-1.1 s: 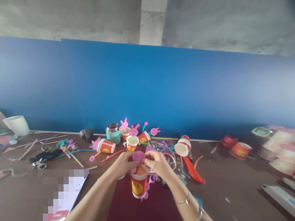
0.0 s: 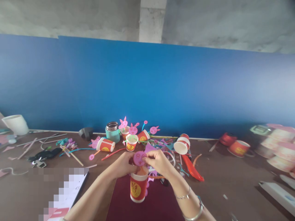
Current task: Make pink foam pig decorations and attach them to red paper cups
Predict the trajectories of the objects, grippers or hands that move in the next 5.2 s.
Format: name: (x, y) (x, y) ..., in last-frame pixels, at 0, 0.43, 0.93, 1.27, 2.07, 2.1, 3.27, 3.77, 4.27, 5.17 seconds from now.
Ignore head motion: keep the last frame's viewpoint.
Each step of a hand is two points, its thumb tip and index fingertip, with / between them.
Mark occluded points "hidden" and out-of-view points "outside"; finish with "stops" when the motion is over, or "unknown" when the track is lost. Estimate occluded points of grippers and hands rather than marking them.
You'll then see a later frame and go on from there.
red paper cup with pink foam pig face: (139, 187) (140, 185) (139, 186) (137, 185) (136, 186) (137, 185) (137, 174) (141, 180) (133, 177) (138, 181)
left hand: (137, 170)/(143, 165) (139, 168)/(144, 163) (143, 166)/(144, 162) (143, 161)/(142, 165) unknown
right hand: (143, 159)/(146, 165) (143, 157)/(144, 163) (144, 157)/(145, 163) (143, 159)/(143, 164) (142, 161)/(142, 166) (143, 161)/(142, 166) (143, 159)/(148, 169) (142, 164)/(150, 171) (146, 173)/(146, 177) (153, 165)/(155, 166)

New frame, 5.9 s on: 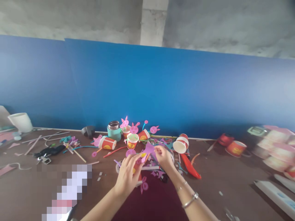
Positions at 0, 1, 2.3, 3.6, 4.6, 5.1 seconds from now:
red paper cup with pink foam pig face: (137, 174) (137, 182) hidden hidden (128, 169) (128, 169)
thin white tape roll: (168, 157) (168, 157) (168, 157) (168, 157) (167, 155) (161, 151)
left hand: (141, 164)/(142, 155) (138, 157)/(139, 152) (145, 163)/(147, 159) (146, 162)/(147, 159) (141, 148)/(140, 151) (148, 153)/(149, 147)
right hand: (155, 152)/(151, 149) (151, 158)/(150, 156) (148, 167)/(144, 162) (148, 168)/(145, 164) (159, 161)/(156, 159) (162, 157)/(159, 159)

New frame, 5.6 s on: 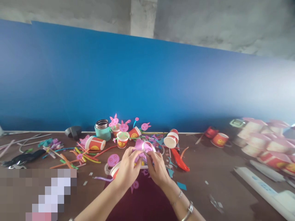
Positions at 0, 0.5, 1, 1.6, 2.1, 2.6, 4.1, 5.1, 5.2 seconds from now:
thin white tape roll: (147, 149) (146, 152) (146, 152) (158, 150) (160, 156) stops
left hand: (141, 157)/(145, 152) (142, 157)/(143, 159) (141, 157)/(143, 160) (136, 148)/(136, 152) (140, 157)/(145, 160) (137, 163)/(139, 142) (141, 156)/(141, 161) stops
right hand: (149, 158)/(145, 157) (146, 159)/(143, 161) (146, 159)/(143, 162) (155, 154)/(152, 157) (147, 155)/(147, 157) (146, 157)/(145, 160) (144, 156)/(144, 159) stops

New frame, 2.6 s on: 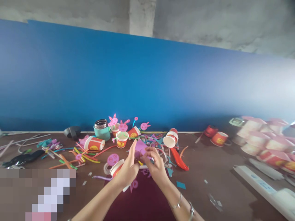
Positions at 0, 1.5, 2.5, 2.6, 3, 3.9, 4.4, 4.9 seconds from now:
red paper cup with pink foam pig face: (118, 170) (118, 170) (118, 170) (118, 170) (118, 170) (118, 170) (118, 170) (123, 178)
left hand: (136, 163)/(138, 142) (140, 155)/(141, 161) (140, 157)/(142, 161) (140, 157)/(142, 161) (140, 157)/(142, 162) (140, 160)/(142, 161) (133, 154)/(134, 148) (121, 171)/(117, 166)

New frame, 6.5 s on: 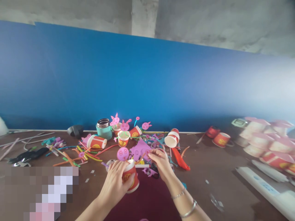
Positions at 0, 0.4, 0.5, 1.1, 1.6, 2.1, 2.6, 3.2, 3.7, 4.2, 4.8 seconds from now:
red paper cup with pink foam pig face: (130, 177) (131, 177) (131, 176) (131, 177) (131, 177) (131, 177) (132, 178) (131, 181) (129, 172) (123, 166) (124, 166)
small pink foam ear piece: (143, 153) (144, 153) (144, 152) (143, 153) (143, 153) (144, 150) (141, 155) (136, 154) hidden hidden hidden
left hand: (131, 173)/(131, 165) (131, 174)/(131, 165) (131, 174)/(132, 165) (132, 174)/(133, 165) (132, 176)/(133, 166) (132, 177)/(134, 169) (132, 177)/(133, 170) (132, 182)/(134, 179) (126, 168)/(116, 152) (127, 166)/(116, 148) (125, 164)/(109, 148)
right hand: (148, 154)/(149, 153) (150, 152)/(147, 149) (150, 152)/(147, 148) (147, 153)/(145, 152) (146, 153)/(146, 152) (145, 153)/(148, 149) (146, 153)/(146, 157) (136, 152)/(139, 163) (137, 149)/(138, 156) (140, 151)/(137, 146) (136, 175)/(137, 170)

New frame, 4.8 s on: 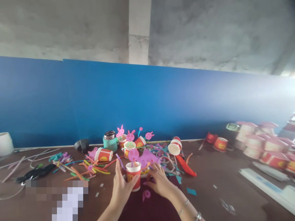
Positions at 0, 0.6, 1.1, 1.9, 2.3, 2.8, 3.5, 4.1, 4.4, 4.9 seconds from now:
red paper cup with pink foam pig face: (134, 176) (133, 170) (133, 170) (131, 166) stops
thin white tape roll: hidden (164, 163) (165, 164) (152, 158) (153, 159) (152, 161) (161, 160) stops
left hand: (134, 174)/(118, 159) (136, 177)/(135, 169) (135, 177)/(136, 179) (146, 172)/(151, 160) (148, 171)/(151, 168) (148, 169)/(150, 172) (147, 164)/(148, 167) (149, 167)/(149, 167) (151, 169)/(151, 167) (148, 169)/(147, 161)
right hand: (146, 185)/(146, 181) (143, 177)/(145, 179) (165, 169)/(162, 167) (151, 166)/(149, 166) (153, 168)/(150, 167) (153, 169)/(149, 171) (159, 166)/(156, 166) (152, 166)/(152, 167) (153, 165)/(153, 169) (151, 173)/(153, 178)

